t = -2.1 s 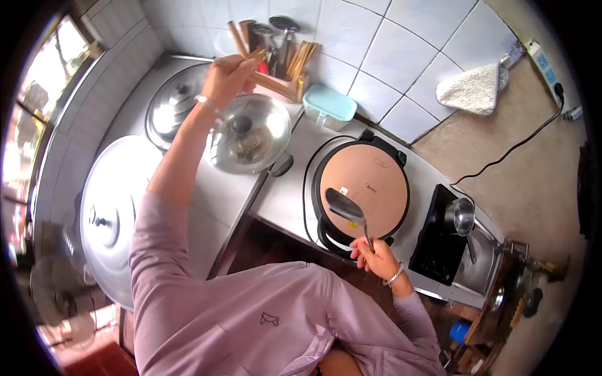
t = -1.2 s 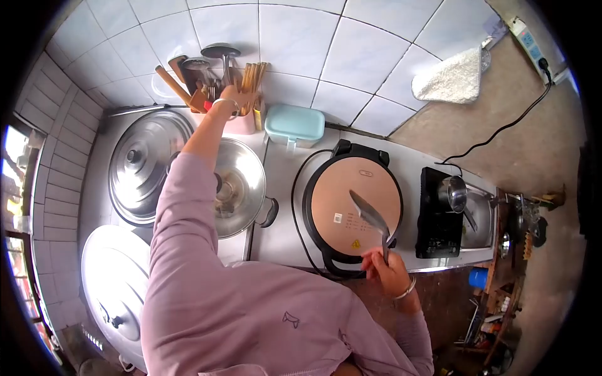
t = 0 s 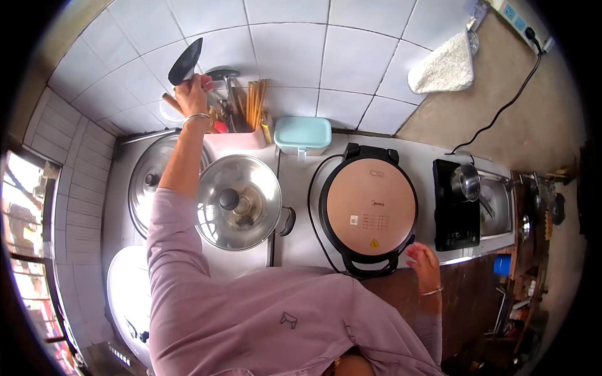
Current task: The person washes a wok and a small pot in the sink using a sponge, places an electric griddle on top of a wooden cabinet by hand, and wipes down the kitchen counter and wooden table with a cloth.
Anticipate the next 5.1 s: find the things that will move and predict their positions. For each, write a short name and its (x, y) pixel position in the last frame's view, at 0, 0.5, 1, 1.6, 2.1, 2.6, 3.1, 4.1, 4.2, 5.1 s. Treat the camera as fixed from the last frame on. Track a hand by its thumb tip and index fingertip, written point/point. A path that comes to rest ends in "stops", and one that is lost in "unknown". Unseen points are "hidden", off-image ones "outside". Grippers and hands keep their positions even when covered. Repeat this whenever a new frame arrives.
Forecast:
metal spatula: (186, 65) (206, 74) (217, 77) (274, 109) hidden hidden hidden hidden hidden hidden
stainless steel bowl: (524, 226) (524, 226) (524, 226) (524, 226) (524, 226) (524, 226) (524, 228) (534, 224) (539, 227) (524, 288)
left hand: (198, 75)/(200, 73) (211, 85)/(210, 83) (216, 93)/(210, 82) (318, 200)/(318, 193) (472, 280)/(472, 278) (521, 252)/(518, 250) (520, 230)/(516, 230) (527, 231)/(529, 234) (532, 236)/(533, 239) (526, 286)/(526, 282)
right hand: (421, 250)/(415, 246) (431, 259)/(425, 253) (436, 269)/(430, 264) (459, 306)/(455, 301) (476, 334)/(474, 330) (500, 324)/(499, 321) (521, 313)/(519, 311) (524, 306)/(522, 305) (523, 310)/(521, 309) (497, 369)/(496, 368)

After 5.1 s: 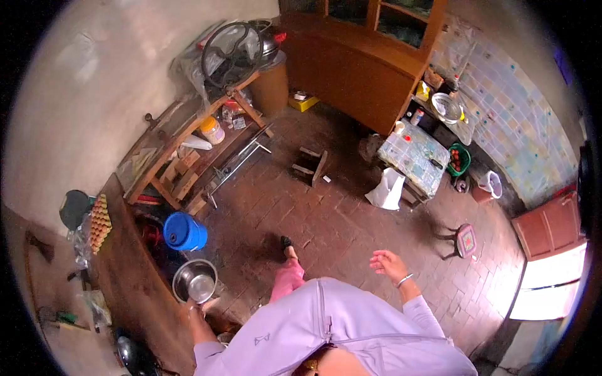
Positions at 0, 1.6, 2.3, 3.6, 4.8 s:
stainless steel bowl: (195, 281) (258, 13) (254, 25) hidden hidden
left hand: (191, 291)/(187, 287) (269, 14)/(258, 20) (263, 24)/(258, 25) (442, 247)/(439, 247) outside
right hand: (378, 256)/(374, 254) (367, 95)/(367, 101) (340, 100)/(341, 104) (314, 315)/(317, 316) outside

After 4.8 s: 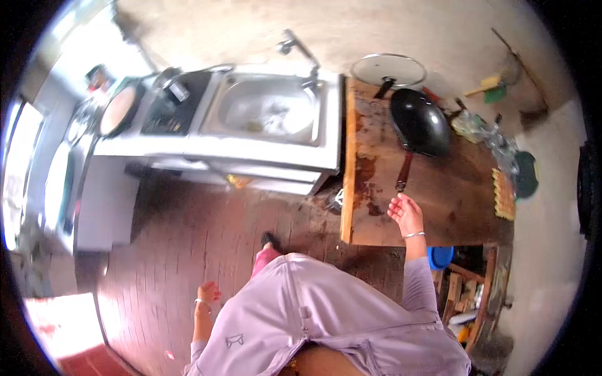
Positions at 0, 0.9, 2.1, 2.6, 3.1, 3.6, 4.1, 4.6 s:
black wok with wooden handle: (420, 122) (416, 122) (330, 149) (293, 125) (263, 115) (264, 114) (270, 114) (276, 105)
yellow-green sponge cloth: (254, 126) (254, 126) (254, 126) (257, 117) (228, 96) (228, 100) (243, 73) hidden
left hand: (214, 285)/(216, 282) (243, 168)/(244, 168) (246, 117)/(253, 112) (254, 129)/(259, 126) (225, 99)/(229, 97) (230, 106)/(230, 102) (243, 72)/(243, 74) (272, 108)/(273, 104)
right hand: (403, 199)/(397, 196) (415, 140)/(407, 144) (336, 188)/(333, 191) (309, 134)/(306, 138) (283, 114)/(278, 126) (290, 110)/(285, 123) (299, 114)/(296, 124) (312, 99)/(304, 104)

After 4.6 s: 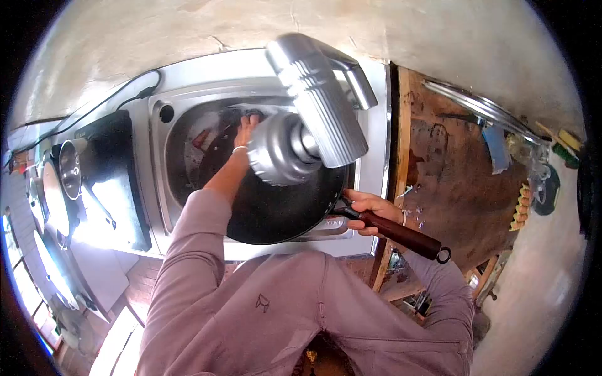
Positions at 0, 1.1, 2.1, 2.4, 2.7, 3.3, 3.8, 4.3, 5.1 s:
black wok with wooden handle: (275, 193) (272, 187) (279, 198) (274, 184) (273, 188) (276, 181) (273, 180) stops
yellow-green sponge cloth: hidden (332, 165) (333, 167) (290, 223) (314, 209) (232, 184) (284, 176) (310, 167) (291, 223)
left hand: (258, 137)/(258, 124) (329, 175)/(325, 154) (334, 163)/(330, 152) (278, 220)/(293, 215) (320, 217)/(330, 196) (214, 189)/(219, 180) (260, 186)/(270, 168) (304, 187)/(317, 170) (283, 233)/(277, 235)

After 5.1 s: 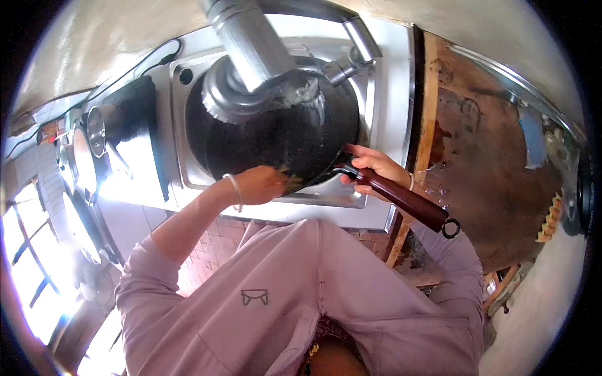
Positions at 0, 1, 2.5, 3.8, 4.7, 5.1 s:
black wok with wooden handle: (273, 132) (287, 146) (246, 145) (196, 165) (191, 170) (224, 145)
yellow-green sponge cloth: (290, 180) hidden (184, 117) (195, 104) (241, 143) (215, 129)
left hand: (282, 190)/(278, 192) (314, 109)/(301, 97) (183, 122)/(187, 122) (191, 107)/(203, 94) (247, 126)/(254, 111) (223, 117)/(230, 101)
right hand: (354, 162)/(338, 148) (356, 161)/(339, 148) (310, 241)/(306, 197) (218, 304)/(237, 246) (216, 318)/(228, 295) (262, 274)/(277, 255)

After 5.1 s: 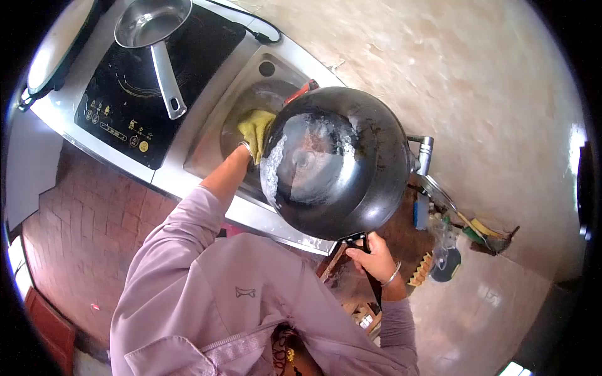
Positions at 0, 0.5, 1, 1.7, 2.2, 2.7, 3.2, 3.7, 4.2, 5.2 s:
black wok with wooden handle: (334, 163) (332, 160) (327, 163) (320, 154) (319, 143) (342, 134) (340, 134) (350, 136) (333, 120) (328, 166)
dark gray cloth: hidden hidden (247, 141) (261, 130) (267, 128) (273, 126) (255, 159) (284, 160) (336, 162) (275, 111)
left hand: (280, 128)/(285, 119) (256, 162)/(262, 144) (245, 130)/(252, 127) (268, 174)/(267, 152) (253, 152)/(248, 148) (271, 133)/(278, 120) (258, 184)/(260, 176) (249, 160)/(252, 154) (333, 199)/(344, 172) (297, 81)/(307, 83)
right hand: (349, 252)/(353, 240) (348, 246)/(349, 238) (342, 246)/(344, 237) (339, 241)/(340, 229) (340, 233)/(339, 228) (354, 224)/(356, 211) (354, 227)/(353, 222) (356, 229)/(358, 222) (356, 223)/(351, 200) (357, 257)/(355, 239)

